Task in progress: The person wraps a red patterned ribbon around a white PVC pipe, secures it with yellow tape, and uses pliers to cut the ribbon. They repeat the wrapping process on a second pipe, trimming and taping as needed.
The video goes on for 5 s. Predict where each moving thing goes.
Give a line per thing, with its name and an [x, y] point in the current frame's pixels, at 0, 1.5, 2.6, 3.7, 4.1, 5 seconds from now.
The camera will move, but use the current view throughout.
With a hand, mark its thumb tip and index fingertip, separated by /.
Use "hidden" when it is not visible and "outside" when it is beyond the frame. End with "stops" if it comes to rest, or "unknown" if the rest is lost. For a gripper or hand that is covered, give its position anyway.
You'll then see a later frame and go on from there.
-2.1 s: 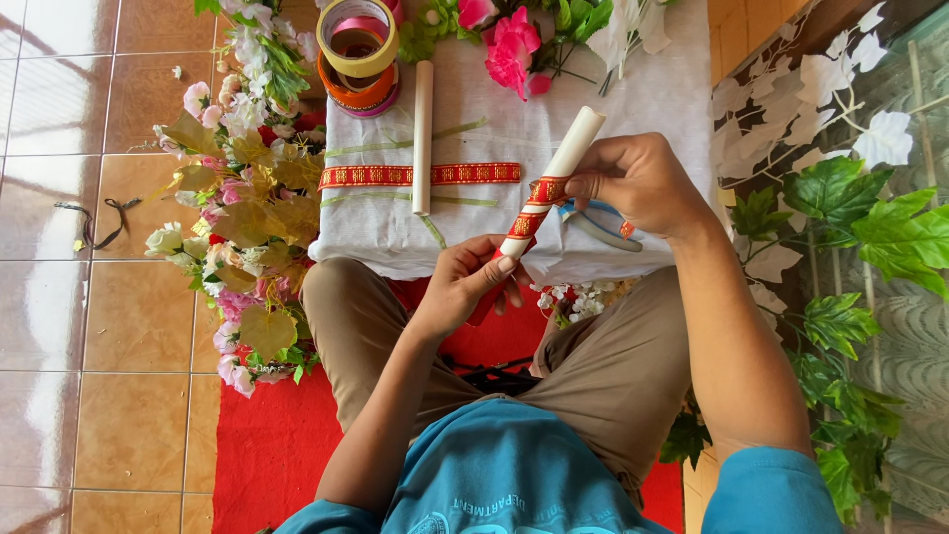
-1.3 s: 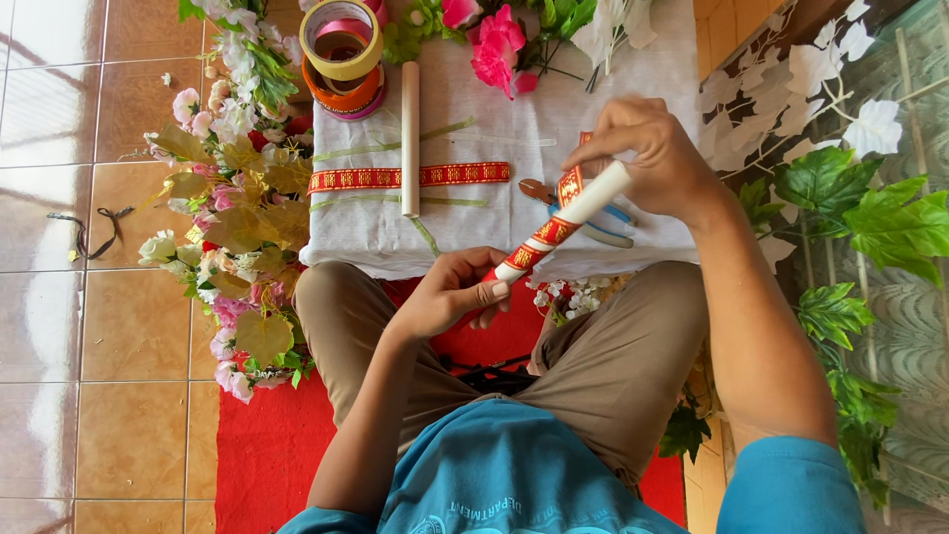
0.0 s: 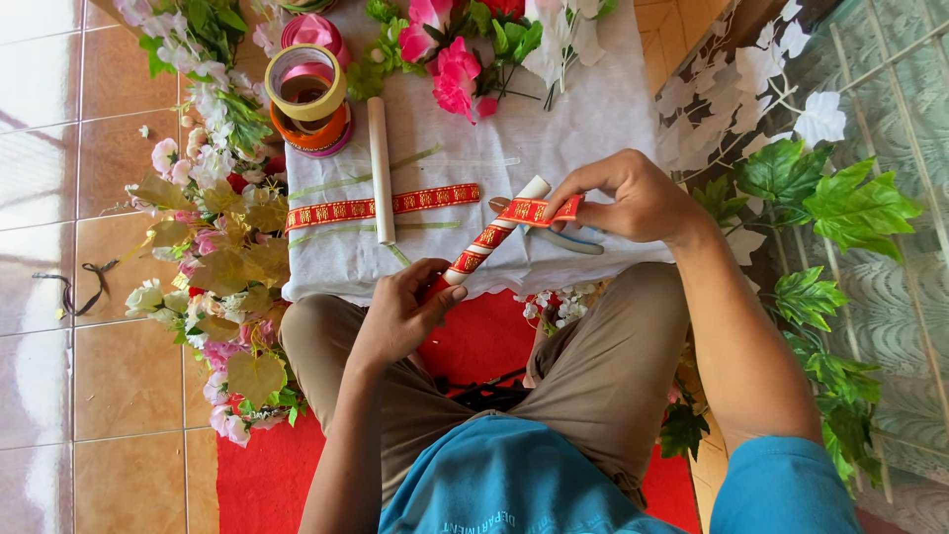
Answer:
white pipe with red grip: [479, 249] [489, 271] [488, 276] [488, 264] [489, 255] [492, 271]
red and gold patterned ribbon: [515, 217] [506, 258] [509, 261] [509, 247] [505, 236] [504, 237]
left hand: [463, 293]/[459, 275] [464, 312]/[463, 297] [463, 312]/[462, 298] [465, 304]/[461, 287] [480, 298]/[469, 279] [474, 285]/[496, 312]
right hand: [560, 219]/[545, 220] [553, 209]/[543, 206] [557, 208]/[549, 208] [559, 212]/[552, 209] [543, 193]/[544, 184] [507, 175]/[504, 153]

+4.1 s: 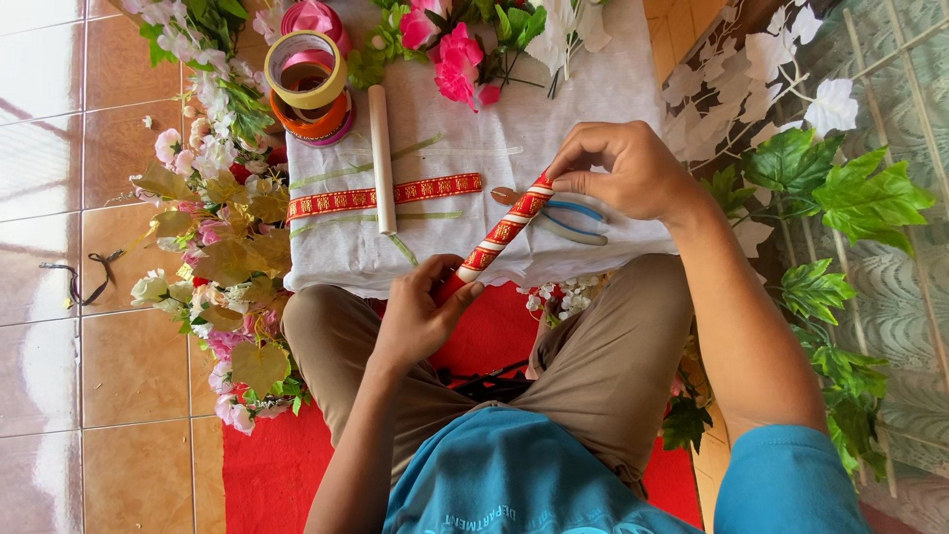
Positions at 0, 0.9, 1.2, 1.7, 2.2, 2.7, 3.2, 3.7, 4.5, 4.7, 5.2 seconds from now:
red and gold patterned ribbon: [507, 227] [506, 229] [505, 229] [505, 224] [515, 211] [521, 210] [512, 208] [503, 210] [510, 208] stops
left hand: [481, 290]/[471, 270] [476, 277]/[498, 304] [475, 279]/[497, 303] [474, 287]/[496, 300] [482, 289]/[495, 295] [501, 293]/[496, 275] [496, 291]/[480, 272] [490, 289]/[470, 269] [493, 287]/[469, 270] stops
right hand: [546, 183]/[547, 174] [509, 165]/[506, 142] [508, 166]/[506, 140] [511, 166]/[509, 141] [535, 160]/[527, 128] [550, 161]/[545, 132] [541, 162]/[534, 135] [533, 159]/[531, 151] [540, 157]/[543, 152] stops

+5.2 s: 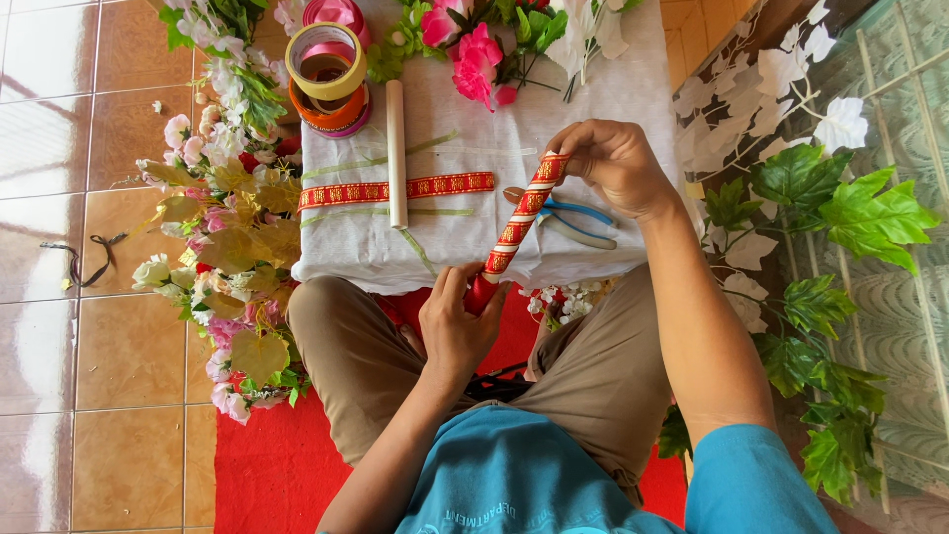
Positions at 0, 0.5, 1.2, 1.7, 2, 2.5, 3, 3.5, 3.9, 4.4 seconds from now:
red and gold patterned ribbon: [526, 209] [523, 210] [521, 207] [519, 205] [520, 204] [521, 203] [519, 200] [511, 201] [509, 203] [504, 207]
left hand: [507, 285]/[483, 267] [506, 285]/[482, 267] [496, 278]/[495, 272] [489, 271]/[496, 267] [494, 270]/[499, 268] [512, 281]/[495, 273] [507, 282]/[486, 265] [494, 276]/[485, 258] stops
right hand: [558, 164]/[563, 156] [559, 162]/[562, 155] [549, 157]/[549, 151] [544, 152]/[544, 149] [541, 153]/[543, 150] [544, 153]/[544, 148] [546, 147]/[547, 143] [532, 153]/[538, 149] [531, 157]/[535, 157] [528, 160]/[530, 156]

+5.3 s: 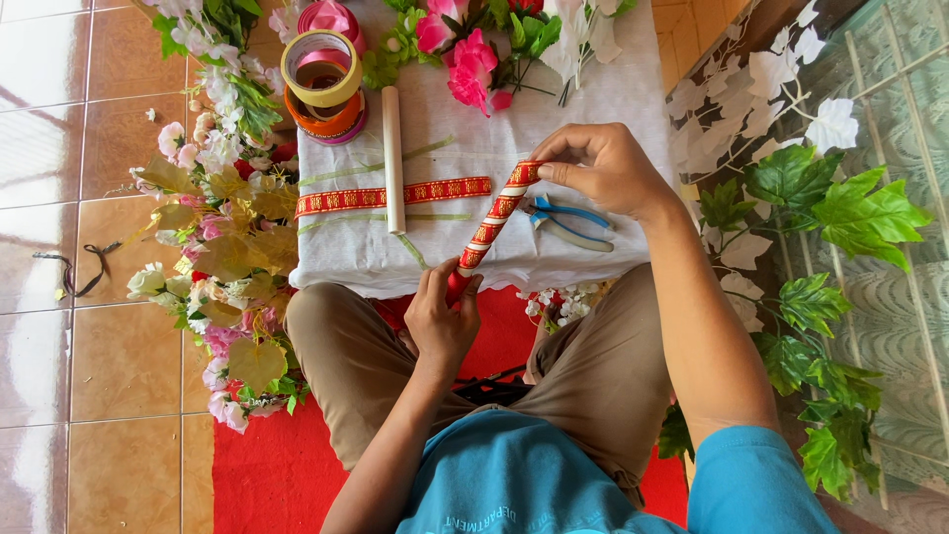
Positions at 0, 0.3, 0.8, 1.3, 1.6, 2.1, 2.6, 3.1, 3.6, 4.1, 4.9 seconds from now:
white pipe with red grip: [482, 239] [487, 246] [493, 232] [499, 223] [490, 224] [449, 223] [416, 213] [429, 232] [429, 263] [438, 270] [439, 281]
red and gold patterned ribbon: [497, 214] [491, 241] [481, 246] [498, 250] [523, 230] [561, 130] stops
left hand: [480, 277]/[459, 262] [483, 279]/[464, 263] [495, 279]/[473, 260] [500, 272]/[479, 252] [495, 269]/[478, 249] [436, 251]/[476, 250] [428, 249]/[466, 232] [458, 255]/[454, 214] [457, 276]/[439, 237] [473, 286]/[451, 248] [477, 295]/[453, 259]
right hand: [537, 172]/[534, 162] [532, 188]/[532, 160] [543, 178]/[557, 175] [504, 262]/[503, 259] [534, 223]/[531, 226] [569, 170]/[599, 119] [472, 287]/[458, 269] [478, 284]/[487, 250] [507, 284]/[519, 239] [528, 284]/[534, 259] [537, 291]/[545, 261]

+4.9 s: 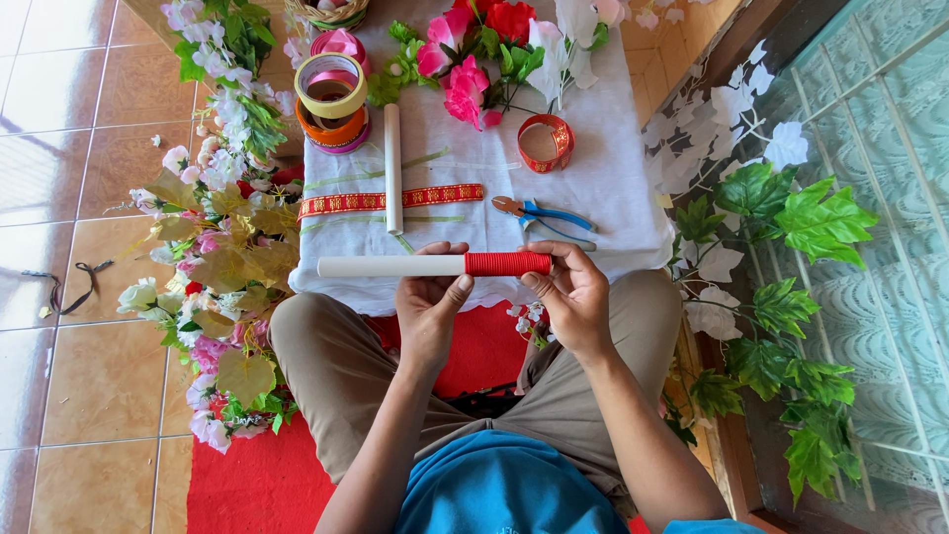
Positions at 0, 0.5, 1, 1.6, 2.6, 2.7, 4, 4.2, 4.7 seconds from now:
white pipe with red grip: [436, 266] [441, 274] [547, 275] [530, 284] [459, 301] [457, 302] [467, 306] [494, 297] [528, 297]
left hand: [471, 278]/[449, 247] [487, 294]/[462, 259] [463, 316]/[468, 298] [523, 340]/[525, 353] [377, 231]/[434, 209] [379, 235]/[433, 217] [401, 245]/[445, 236] [414, 246]/[451, 239] [490, 295]/[485, 252]
right hand: [527, 274]/[534, 247] [512, 308]/[514, 277] [620, 234]/[613, 228] [538, 262]/[506, 263] [480, 345]/[468, 322] [479, 346]/[468, 322] [491, 349]/[479, 318] [526, 333]/[510, 304] [533, 315]/[538, 294]

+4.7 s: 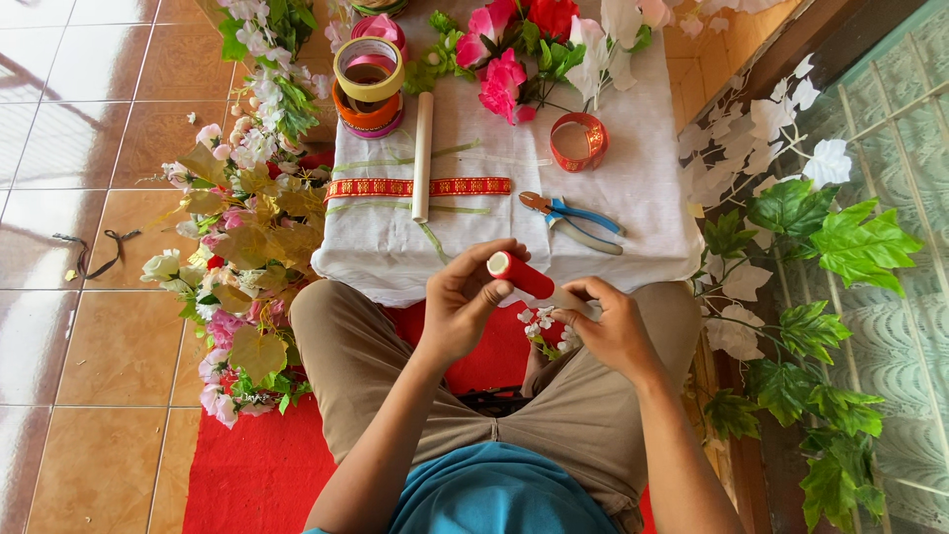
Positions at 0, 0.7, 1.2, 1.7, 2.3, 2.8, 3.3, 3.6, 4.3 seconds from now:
white pipe with red grip: [552, 292] [553, 319] [516, 266] [585, 243] [508, 255] [510, 247] [522, 242] stops
left hand: [516, 284]/[513, 241] [563, 344]/[555, 285] [457, 268]/[434, 221] [527, 327]/[533, 309] [520, 264]/[530, 242] [524, 278]/[524, 238] [514, 268]/[519, 257] [521, 277]/[518, 276] [515, 277]/[514, 281]
right hand: [554, 312]/[561, 291] [531, 311]/[526, 274] [566, 291]/[579, 263] [571, 264]/[554, 251] [519, 292]/[504, 291] [536, 282]/[517, 279] [547, 273]/[521, 282] [541, 280]/[524, 277] [534, 284]/[525, 275]

